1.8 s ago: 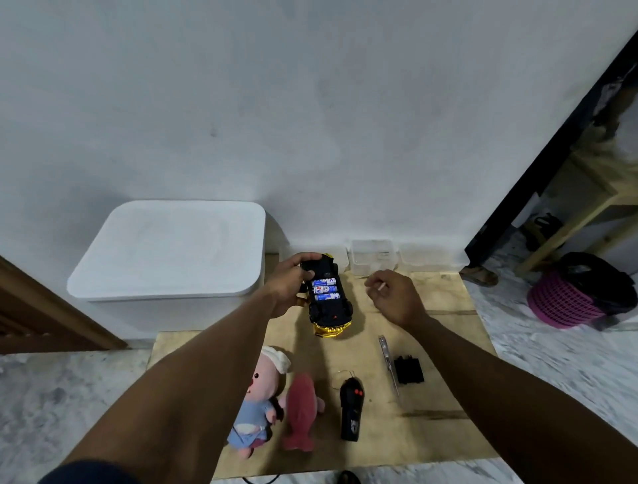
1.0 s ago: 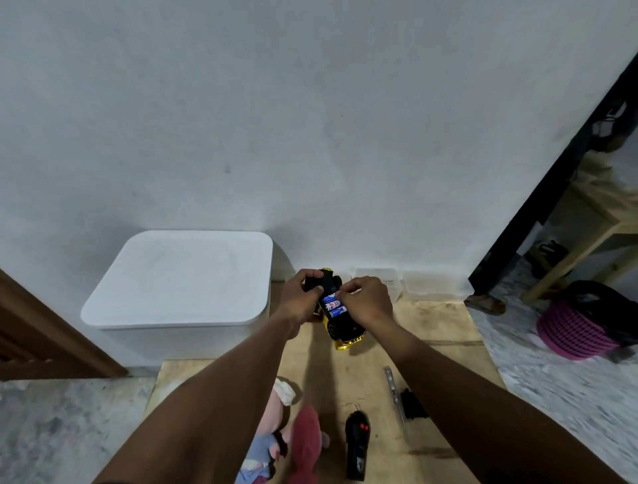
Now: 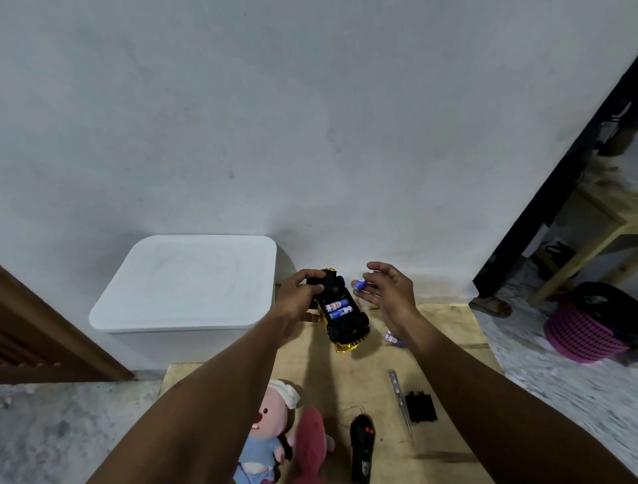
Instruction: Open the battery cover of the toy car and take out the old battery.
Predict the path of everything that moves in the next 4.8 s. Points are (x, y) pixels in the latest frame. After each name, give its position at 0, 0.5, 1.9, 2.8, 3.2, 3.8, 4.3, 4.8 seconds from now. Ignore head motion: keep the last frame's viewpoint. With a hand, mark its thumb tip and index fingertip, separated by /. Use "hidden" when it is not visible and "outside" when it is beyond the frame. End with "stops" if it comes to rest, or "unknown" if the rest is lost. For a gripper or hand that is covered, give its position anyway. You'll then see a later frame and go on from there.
black and yellow toy car: (339, 310) (342, 309) (344, 310) (334, 295) (334, 296) (333, 294) (340, 314) (343, 364)
blue and white battery: (361, 285) (363, 294) (376, 281) (359, 291) (354, 292) (353, 291) (366, 286) hidden
blue and white battery: (338, 305) (344, 303) (378, 295) hidden hidden hidden (372, 302) hidden
blue and white battery: (341, 312) (343, 315) (347, 311) (341, 302) (339, 303) (356, 298) (370, 293) hidden
left hand: (319, 289)/(326, 278) (324, 290)/(330, 273) (320, 294)/(325, 276) (315, 285)/(321, 264) (314, 287)/(318, 262) (315, 289)/(321, 262) (318, 296)/(318, 275) (331, 338)/(337, 322)
right hand: (365, 277)/(367, 270) (339, 304)/(346, 295) (370, 265)/(362, 274) (339, 289)/(347, 292) (337, 289)/(346, 290) (337, 289)/(354, 289) (363, 278)/(355, 279) (354, 300)/(357, 317)

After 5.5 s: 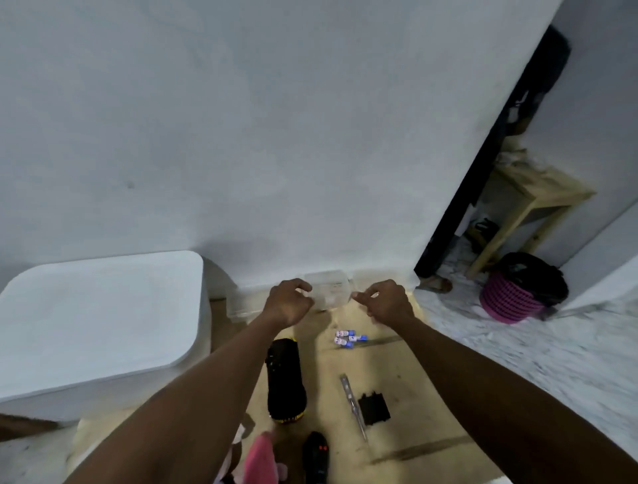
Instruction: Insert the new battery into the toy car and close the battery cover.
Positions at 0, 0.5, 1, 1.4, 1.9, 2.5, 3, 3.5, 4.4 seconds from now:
clear plastic lidded box: (385, 280) (385, 280) (380, 279) (377, 279) (380, 277) (388, 267) (390, 267) (387, 278) (379, 279)
left hand: (309, 301)/(312, 291) (376, 287)/(370, 268) (375, 287)/(368, 273) (377, 286)/(368, 274) (379, 284)/(367, 276) (375, 263)/(373, 257) (378, 264)/(378, 260) (376, 288)/(370, 275) (370, 289)/(363, 286)
right hand: (351, 292)/(364, 304) (401, 291)/(403, 273) (403, 284)/(390, 266) (406, 289)/(390, 278) (409, 284)/(393, 271) (376, 281)/(385, 283) (375, 280)/(373, 283) (404, 290)/(394, 278) (399, 295)/(394, 283)

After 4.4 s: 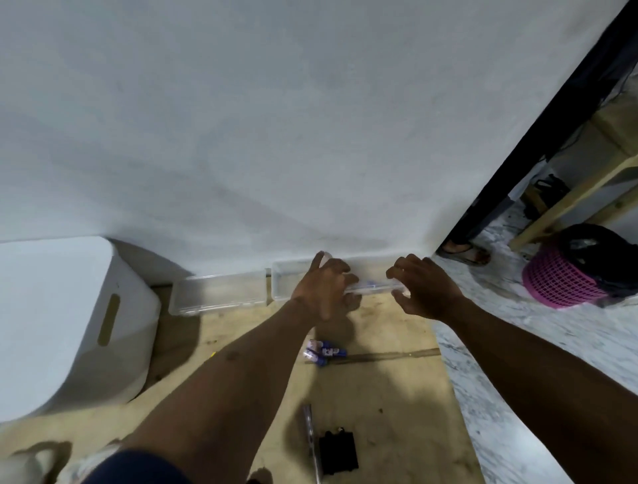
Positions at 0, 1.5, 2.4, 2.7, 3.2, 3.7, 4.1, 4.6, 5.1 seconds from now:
black and yellow toy car: hidden (226, 395) (225, 366) (231, 366) (240, 346) (243, 342) (240, 343) (243, 339) (247, 341)
blue and white battery: (334, 352) (334, 352) (334, 352) (320, 342) (269, 310) (239, 324) (237, 324) (245, 317) (248, 321)
blue and white battery: (319, 345) (305, 378) hidden hidden hidden hidden hidden (299, 302) (266, 308)
blue and white battery: (315, 357) (297, 393) hidden hidden (300, 300) hidden hidden hidden (277, 327)
clear plastic lidded box: (374, 276) (370, 296) stops
left hand: (354, 295)/(351, 283) (224, 359)/(223, 351) (214, 334)/(215, 328) (220, 335)/(229, 332) (214, 318)/(215, 289) (217, 314)/(216, 282) (213, 318)/(213, 285) (219, 311)/(219, 280) (222, 314)/(222, 281)
right hand: (400, 298)/(395, 281) (290, 406)/(295, 390) (307, 335)/(325, 343) (319, 351)/(314, 341) (260, 310)/(271, 299) (227, 309)/(252, 311) (246, 326)/(247, 320) (277, 294)/(263, 292) (245, 331)/(245, 310)

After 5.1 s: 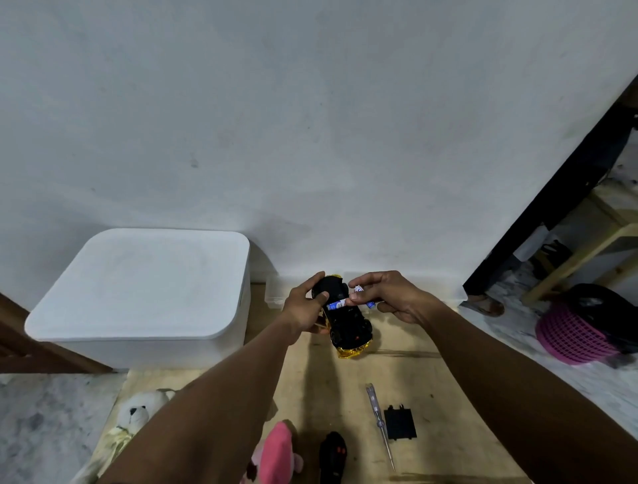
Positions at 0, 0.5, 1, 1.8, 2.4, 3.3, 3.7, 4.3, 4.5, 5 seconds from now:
black and yellow toy car: (343, 315) (342, 310) (338, 305) (342, 313) (335, 309) (333, 296) (331, 299) (334, 295) (340, 297) (341, 313)
blue and white battery: (338, 304) (333, 299) (329, 294) (332, 302) (329, 296) (325, 285) (324, 287) (330, 283) (338, 285) (338, 300)
blue and white battery: (359, 291) (346, 300) (338, 296) (334, 308) (332, 303) (329, 289) (328, 293) (333, 289) (338, 290) (340, 306)
blue and white battery: (370, 303) (356, 282) (352, 284) (351, 292) (344, 292) (334, 293) (332, 299) (335, 295) (339, 296) (341, 313)
left hand: (325, 294)/(323, 272) (323, 286)/(321, 267) (317, 284)/(315, 264) (323, 290)/(323, 269) (315, 287)/(314, 268) (312, 280)/(307, 263) (309, 281)/(304, 263) (331, 292)/(309, 258) (331, 287)/(325, 262) (328, 303)/(329, 281)
right hand: (352, 301)/(349, 288) (337, 298)/(340, 285) (333, 293)/(330, 284) (332, 313)/(335, 307) (350, 277)/(331, 277) (333, 281)/(348, 281) (338, 292)/(345, 293) (342, 292)/(346, 290) (345, 293)/(352, 292) (409, 431)/(397, 397)

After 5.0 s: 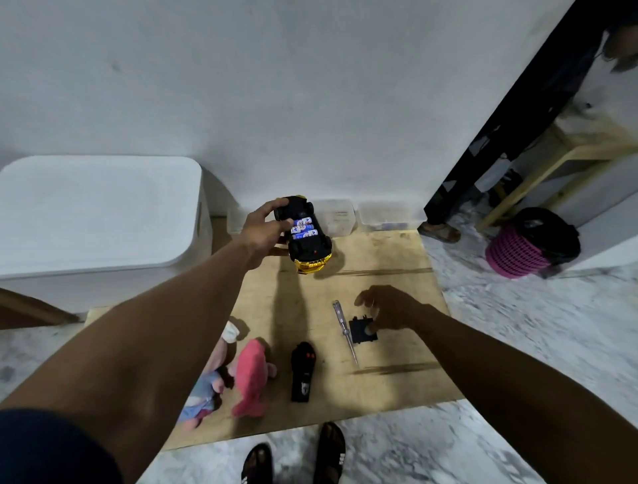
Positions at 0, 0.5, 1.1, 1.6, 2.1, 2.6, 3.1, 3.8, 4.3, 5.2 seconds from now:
black and yellow toy car: (305, 234) (302, 243) (295, 243) (298, 237) (302, 236) (302, 234) (301, 239) (291, 233) stops
black battery cover: (363, 329) (363, 329) (364, 327) (327, 218) (301, 226) (301, 223) (299, 231) (289, 228) (285, 226) (284, 225)
blue and white battery: (305, 234) (304, 245) (296, 245) (299, 240) (301, 241) (303, 239) hidden hidden hidden hidden
left hand: (291, 226)/(290, 204) (289, 235)/(290, 212) (280, 235)/(284, 212) (276, 228)/(289, 204) (275, 228)/(293, 203) (276, 227)/(292, 201) (276, 230)/(293, 205) (289, 220)/(283, 200) (286, 214)/(281, 199) (279, 214)/(282, 199)
right hand: (371, 334)/(361, 308) (370, 331)/(362, 318) (371, 324)/(365, 316) (340, 218)/(338, 210) (313, 216)/(309, 212) (313, 212)/(308, 208) (310, 222)/(302, 218) (298, 216)/(293, 210) (298, 215)/(292, 213) (286, 208)/(288, 207)

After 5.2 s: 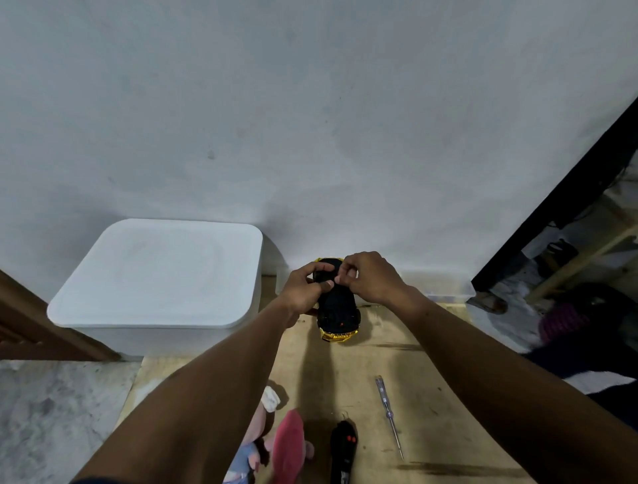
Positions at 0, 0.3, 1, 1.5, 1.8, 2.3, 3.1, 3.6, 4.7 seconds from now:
clear-handled screwdriver: (389, 413) (389, 413) (387, 390) (358, 236) (354, 237) (349, 238) (336, 242) (342, 239) (338, 235)
left hand: (331, 284)/(335, 269) (330, 288)/(337, 276) (325, 289)/(338, 282) (325, 285)/(339, 277) (323, 284)/(337, 277) (324, 285)/(338, 277) (319, 284)/(333, 276) (318, 281)/(331, 273) (316, 279)/(329, 270)
right hand: (338, 279)/(340, 278) (339, 284)/(344, 285) (384, 380)/(384, 361) (360, 239)/(372, 202) (357, 241)/(368, 204) (354, 242)/(361, 204) (336, 245)/(337, 207) (349, 240)/(349, 203) (342, 238)/(347, 199)

